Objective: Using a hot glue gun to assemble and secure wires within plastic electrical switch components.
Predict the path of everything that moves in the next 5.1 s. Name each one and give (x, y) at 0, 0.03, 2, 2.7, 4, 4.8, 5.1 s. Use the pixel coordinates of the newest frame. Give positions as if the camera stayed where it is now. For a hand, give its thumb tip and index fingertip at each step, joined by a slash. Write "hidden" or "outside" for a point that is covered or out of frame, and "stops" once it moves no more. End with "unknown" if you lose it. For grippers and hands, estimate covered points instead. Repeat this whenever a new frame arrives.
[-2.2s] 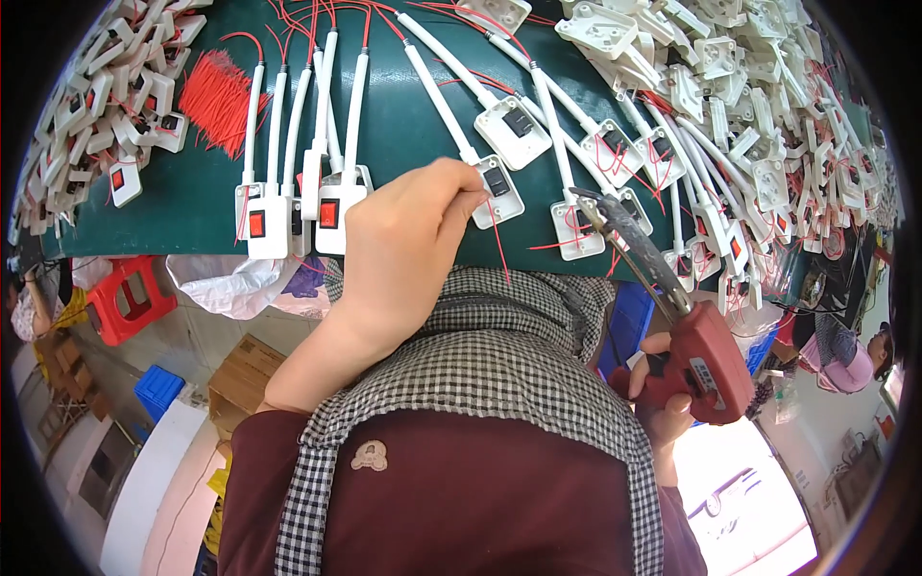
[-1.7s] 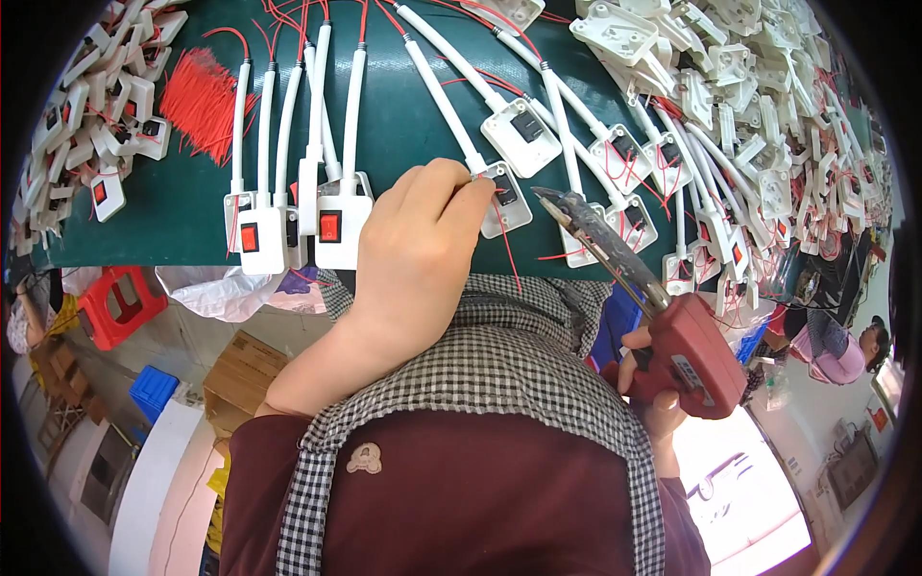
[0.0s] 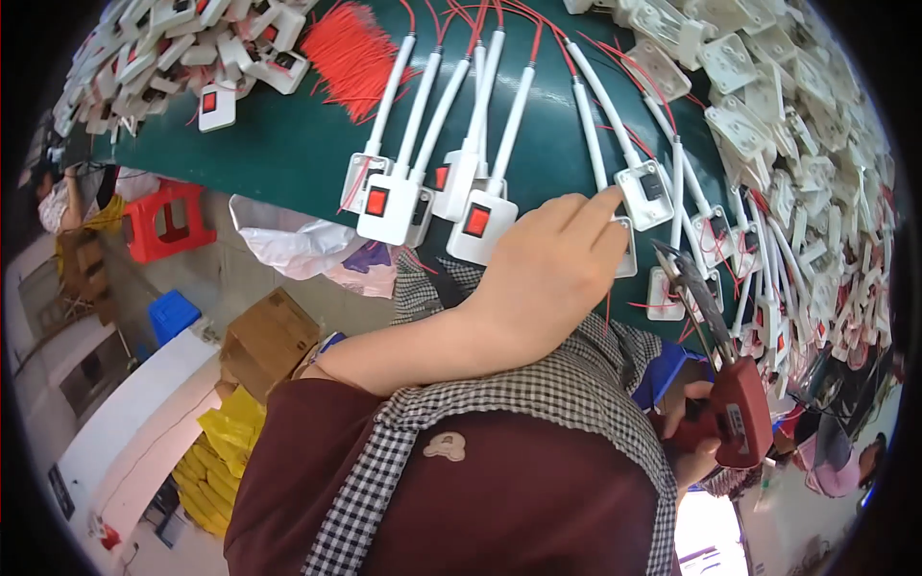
red soldering gun: (735, 400) (736, 396) (716, 402) (776, 407) (644, 198) (638, 196) (636, 197)
white switch with tube and red wires: (622, 248) (621, 247) hidden (592, 250) stops
right hand: (717, 440)/(703, 382) (717, 439)/(704, 380) (693, 449)/(684, 372) (740, 461)/(748, 381) (647, 234)/(668, 185) stops

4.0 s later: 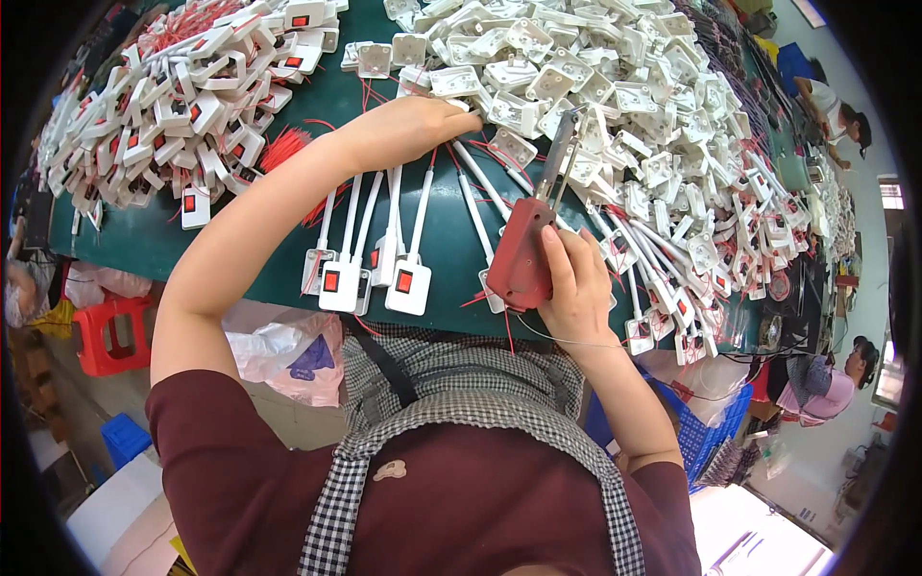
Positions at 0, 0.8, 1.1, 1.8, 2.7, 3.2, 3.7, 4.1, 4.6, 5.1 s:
red soldering gun: (524, 245) (519, 244) (518, 245) (514, 248) (600, 260) (583, 259) (518, 237) (506, 229) (505, 235) (688, 375)
left hand: (441, 136)/(468, 127) (423, 127)/(437, 125) (433, 130)/(440, 126) (427, 130)/(431, 131) (439, 139)/(461, 131) (503, 230)/(509, 219) (515, 253)/(536, 227) (501, 227)/(518, 203) (517, 272)/(529, 233) (522, 248)/(522, 244)
right hand: (538, 273)/(534, 227) (538, 272)/(533, 225) (537, 272)/(530, 227) (537, 272)/(525, 232) (566, 279)/(630, 243) (550, 286)/(609, 237) (529, 272)/(531, 217) (532, 257)/(509, 217) (527, 257)/(513, 215) (680, 365)/(673, 336)

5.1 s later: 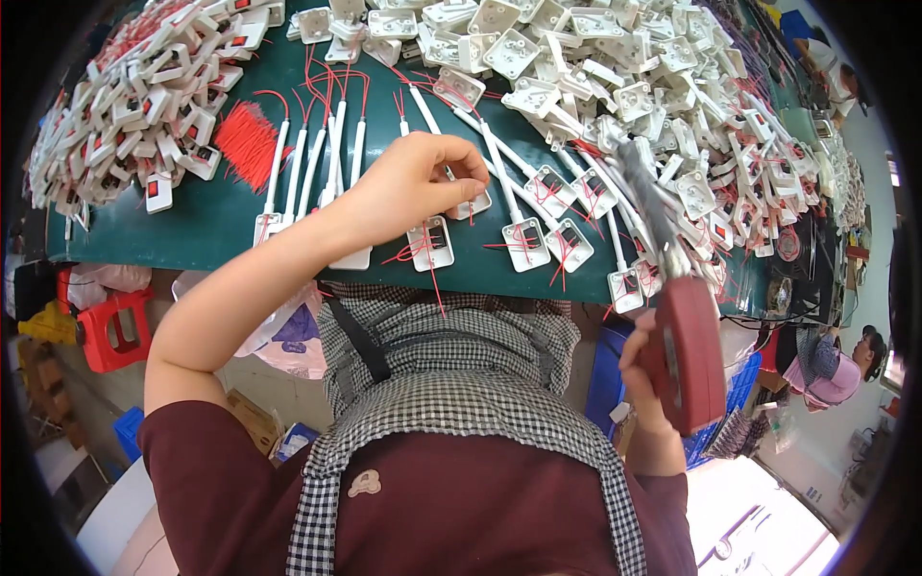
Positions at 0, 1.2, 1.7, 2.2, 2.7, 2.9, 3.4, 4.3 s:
red soldering gun: (684, 338) (625, 273) (632, 278) (646, 276) (641, 273) (645, 272) (639, 282) (628, 288)
left hand: (478, 193)/(479, 190) (455, 197)/(450, 192) (453, 197)/(449, 192) (283, 151)/(282, 139) (250, 173)/(247, 167) (242, 177)/(240, 170) (437, 196)/(436, 184) unknown
right hand: (673, 327)/(668, 294) (613, 312)/(590, 290) (626, 309)/(604, 279) (643, 315)/(609, 293) (639, 307)/(606, 289) (641, 308)/(611, 288) (632, 317)/(614, 279) (618, 325)/(592, 296)

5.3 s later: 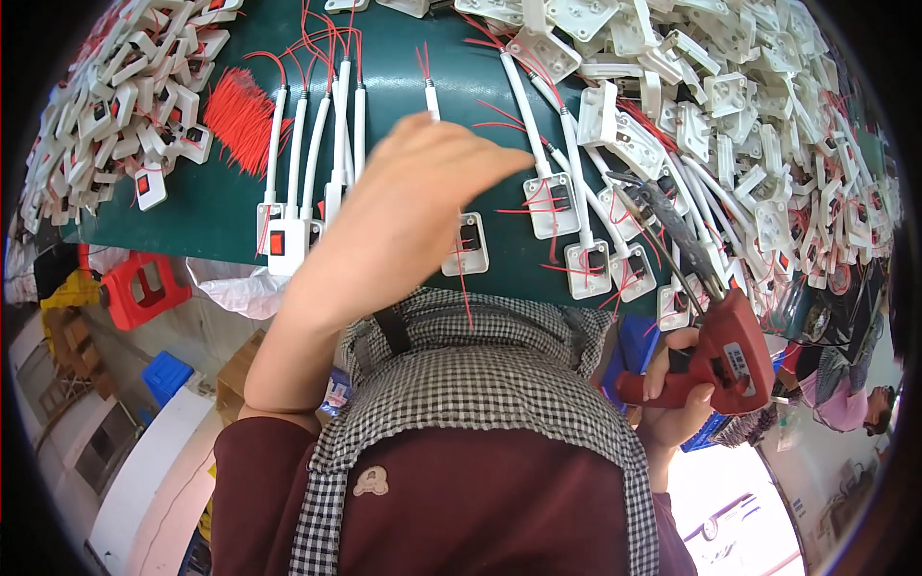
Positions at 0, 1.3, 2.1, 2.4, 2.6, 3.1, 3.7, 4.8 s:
red soldering gun: (728, 343) (751, 386) (745, 379) (723, 363) (710, 357) (679, 339) (504, 245) (709, 348)
white switch with tube and red wires: hidden (358, 237) (530, 236) (534, 224) (540, 222) (513, 237) hidden (518, 251)
left hand: (457, 183)/(507, 160) (366, 261)/(357, 202) (490, 252)/(491, 193) (501, 157)/(539, 138) (499, 153)/(513, 140) (476, 172)/(487, 160) (453, 71)/(454, 62) (498, 248)/(522, 238)
right hand: (707, 392)/(698, 319) (729, 428)/(727, 358) (722, 422)/(715, 350) (626, 378)/(681, 332) (617, 369)/(680, 317) (577, 347)/(634, 306) (518, 270)/(527, 236) (677, 392)/(678, 302)

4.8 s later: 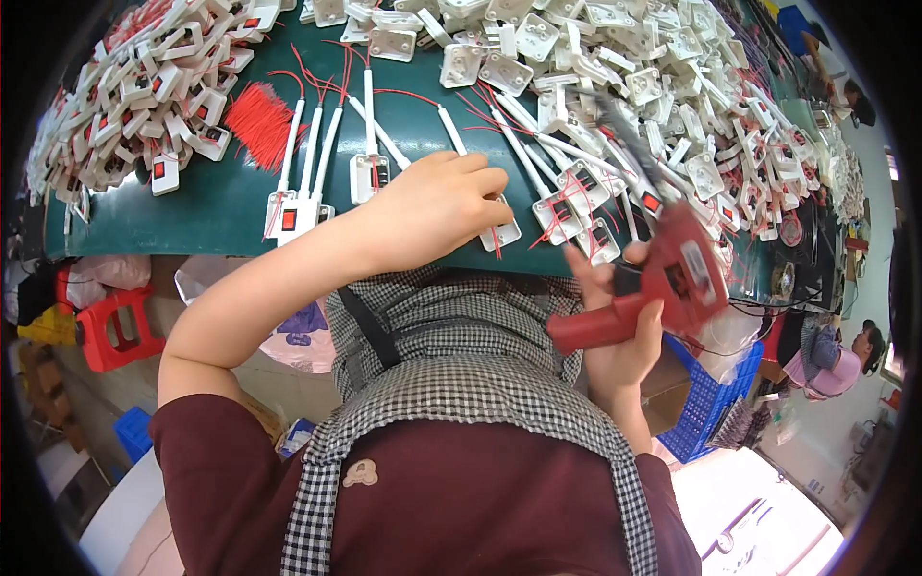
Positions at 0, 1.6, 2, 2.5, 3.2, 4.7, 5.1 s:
red soldering gun: (677, 266) (637, 318) (631, 311) (647, 306) (678, 296) (649, 315) (647, 317)
white switch with tube and red wires: (498, 228) (464, 232) (465, 231) (464, 230) (474, 219) (493, 222) (492, 221)
left hand: (481, 229)/(501, 217) (444, 247)/(447, 234) (444, 249)/(446, 234) (443, 250)/(447, 236) (394, 189)/(397, 165) (473, 235)/(479, 226) (474, 240)/(478, 231)
right hand: (661, 307)/(640, 242) (625, 370)/(599, 319) (621, 351)/(591, 327) (636, 349)/(611, 300) (674, 333)/(653, 285) (640, 354)/(613, 311) (640, 356)/(607, 319)

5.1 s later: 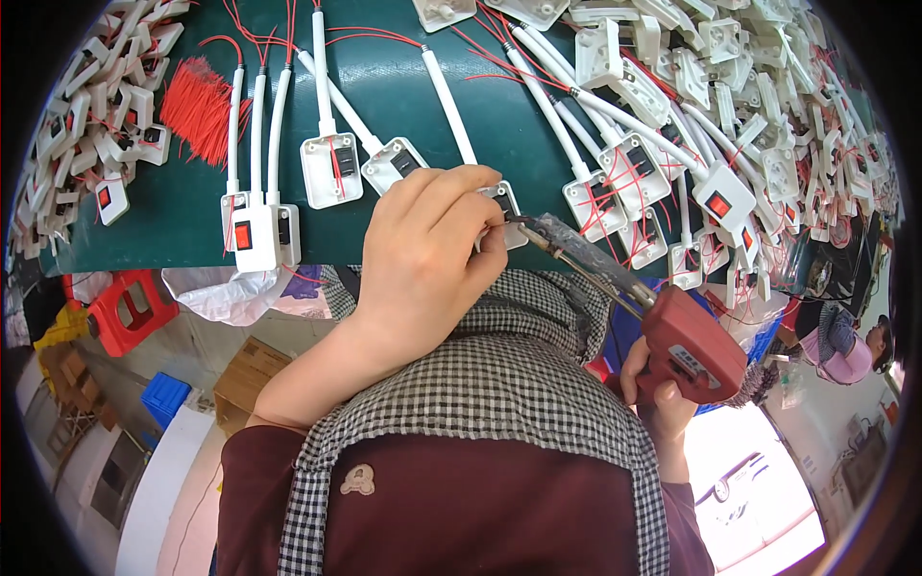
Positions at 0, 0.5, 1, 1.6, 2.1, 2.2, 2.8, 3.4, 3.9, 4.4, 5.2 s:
red soldering gun: (684, 337) (684, 336) (711, 335) (734, 333) (730, 338) (733, 336) (684, 241) (635, 201) (642, 208) (697, 291) (681, 339)
white switch with tube and red wires: (506, 215) (507, 214) (509, 218) (538, 196) stops
white switch with tube and red wires: (331, 170) (331, 170) (331, 170) (331, 170) (349, 176) (358, 169) (527, 216) (497, 200) (493, 200) (496, 201) (503, 198)
left hand: (482, 228)/(486, 223) (487, 233)/(486, 227) (486, 249)/(506, 211) (341, 178)/(357, 130) (311, 164)/(331, 140) (317, 165)/(333, 147) (488, 218)/(499, 191) (499, 256)/(507, 243) (490, 279)/(504, 267) (486, 233)/(492, 218) (472, 202)/(471, 196)
right hand: (668, 395)/(638, 321) (669, 392)/(646, 318) (701, 386)/(674, 306) (721, 380)/(702, 313) (717, 382)/(684, 323) (719, 382)/(685, 322) (722, 291)/(650, 185) (676, 247)/(589, 153) (679, 256)/(590, 158) (713, 361)/(656, 260) (661, 399)/(637, 317)

